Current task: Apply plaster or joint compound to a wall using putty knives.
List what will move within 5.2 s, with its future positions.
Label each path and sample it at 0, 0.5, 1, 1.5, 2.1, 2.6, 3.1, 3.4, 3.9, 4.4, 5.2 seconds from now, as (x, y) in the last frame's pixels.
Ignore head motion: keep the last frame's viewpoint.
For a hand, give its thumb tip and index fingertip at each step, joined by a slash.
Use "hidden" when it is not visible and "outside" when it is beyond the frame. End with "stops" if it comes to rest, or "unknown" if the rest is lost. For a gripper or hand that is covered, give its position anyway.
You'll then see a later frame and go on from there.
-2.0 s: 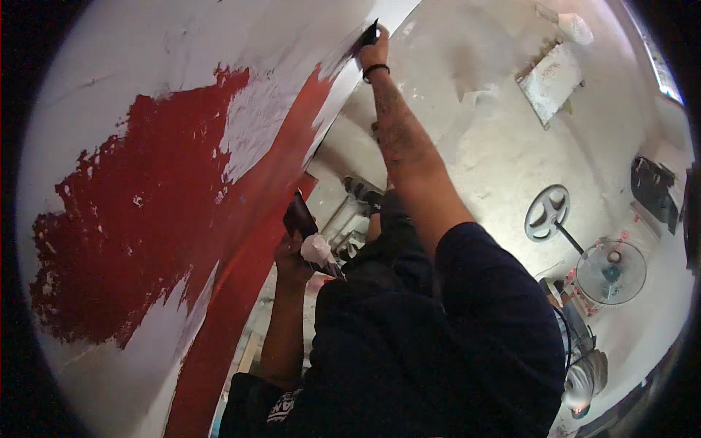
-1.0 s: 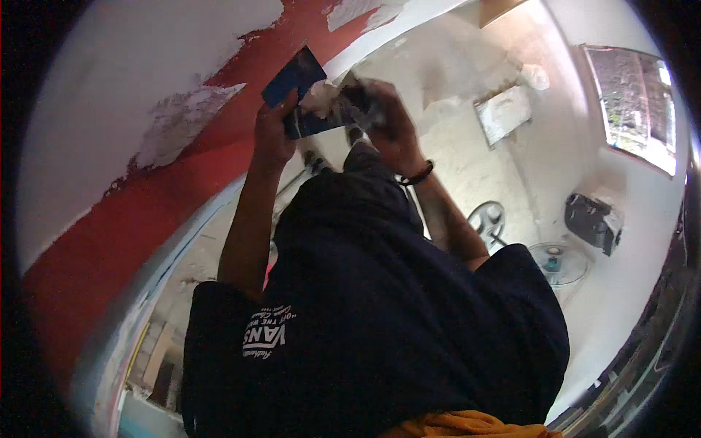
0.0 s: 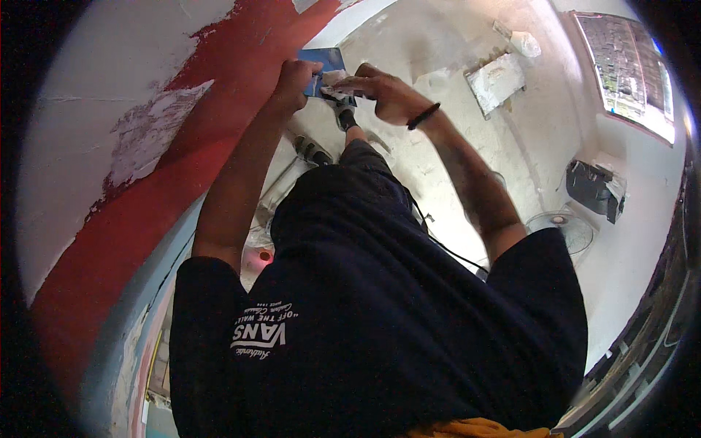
wide blue steel putty scraper: (345, 90) (384, 75) (361, 20) (354, 6) (324, 26) (360, 12) (324, 16) (360, 24) (356, 3) (384, 42) (440, 81)
blue steel putty scraper: (324, 72) (297, 93) (276, 131) (286, 123) (270, 125) (283, 136) (273, 130) (278, 129) (278, 134) (301, 86) (404, 17)
left hand: (322, 62)/(322, 65) (284, 89)/(290, 83) (262, 125)/(269, 122) (273, 118)/(281, 114) (256, 122)/(267, 118) (267, 134)/(275, 129) (263, 125)/(271, 123) (265, 123)/(272, 121) (266, 129)/(273, 127) (288, 81)/(291, 71) outside
right hand: (384, 102)/(340, 88) (398, 84)/(387, 54) (361, 23)/(363, 12) (351, 11)/(359, 3) (327, 32)/(334, 22) (355, 11)/(359, 5) (326, 25)/(335, 11) (354, 25)/(359, 20) (355, 8)/outside (397, 57)/(398, 42) (437, 94)/(445, 72)

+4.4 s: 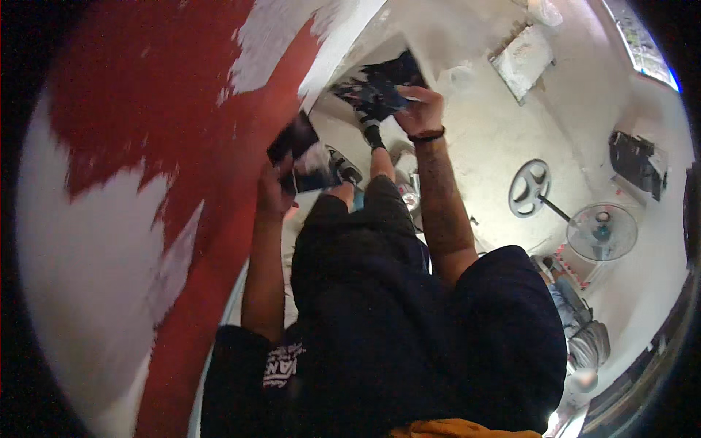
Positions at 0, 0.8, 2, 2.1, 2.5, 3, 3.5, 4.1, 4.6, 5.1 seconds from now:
wide blue steel putty scraper: (379, 85) (450, 141) (391, 174) (418, 175) (400, 54) (343, 15) (360, 47) (343, 11) (315, 28) (372, 45)
blue steel putty scraper: (302, 154) (365, 117) (357, 84) (346, 94) (312, 155) (303, 171) (284, 185) (294, 184) (295, 195) (297, 192)
left hand: (287, 154)/(289, 138) (320, 104)/(337, 82) (331, 92)/(336, 81) (316, 105)/(325, 90) (287, 151)/(300, 143) (284, 167)/(300, 165) (271, 182)/(282, 176) (279, 182)/(294, 175) (278, 195)/(292, 188) (286, 184)/(295, 177)
right hand: (399, 101)/(396, 80) (449, 157)/(455, 130) (404, 170)/(381, 156) (424, 176)/(410, 151) (405, 48)/(402, 41) (342, 19)/(345, 14) (366, 48)/(371, 37) (349, 16)/(349, 6) (316, 42)/(326, 19) (380, 46)/(381, 31)

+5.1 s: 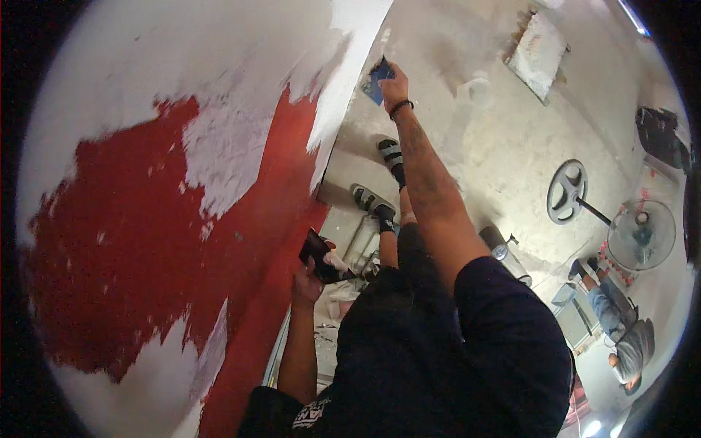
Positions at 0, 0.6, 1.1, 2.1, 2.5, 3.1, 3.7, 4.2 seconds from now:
wide blue steel putty scraper: (378, 80) (327, 65) (389, 178) (502, 93) (434, 113) (450, 151) (345, 62) (319, 102)
blue steel putty scraper: (324, 258) (325, 261) (315, 243) (382, 175) (389, 115) (357, 126) (330, 354) (319, 367)
left hand: (311, 252)/(320, 242) (314, 264)/(320, 256) (299, 248)/(305, 233) (348, 159)/(354, 149) (383, 98)/(385, 108) (350, 121)/(331, 125) (334, 349)/(327, 352) (324, 359)/(316, 362)
right hand: (386, 79)/(384, 62) (327, 72)/(335, 52) (405, 183)/(396, 153) (507, 124)/(484, 82) (449, 118)/(415, 106) (455, 156)/(427, 135) (340, 72)/(344, 55) (327, 121)/(323, 93)

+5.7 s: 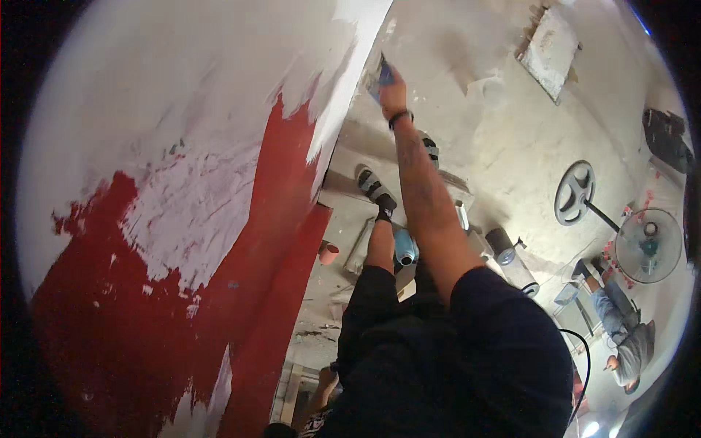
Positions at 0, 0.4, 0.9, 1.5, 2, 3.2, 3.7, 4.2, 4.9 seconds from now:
wide blue steel putty scraper: (380, 77) (372, 31) (310, 126) (374, 31) (309, 107) (445, 218) (428, 201) (411, 298) (305, 91)
blue steel putty scraper: hidden hidden hidden hidden hidden (363, 312) (374, 193) (345, 179) (331, 281)
right hand: (377, 84)/(379, 64) (372, 43)/(375, 20) (319, 150)/(310, 123) (373, 39)/(379, 19) (321, 134)/(321, 88) (455, 229)/(416, 228) (449, 209)/(397, 198) (418, 304)/(404, 297) (309, 100)/(322, 78)

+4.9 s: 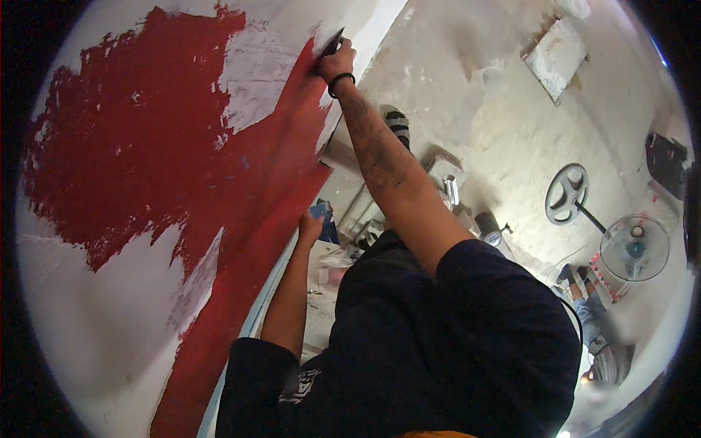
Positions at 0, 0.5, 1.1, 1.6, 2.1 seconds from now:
wide blue steel putty scraper: (331, 46) (387, 61) (336, 46) (351, 68) (340, 41)
blue steel putty scraper: (323, 221) (336, 206) (334, 226) (323, 221) (328, 223)
left hand: (324, 213)/(312, 203) (328, 210)/(322, 205) (332, 221)/(328, 218) (323, 215)/(317, 211) (326, 220)/(322, 216)
right hand: (333, 53)/(346, 38) (355, 81)/(361, 65) (337, 58)/(343, 42) (343, 72)/(351, 57) (339, 51)/(348, 38)

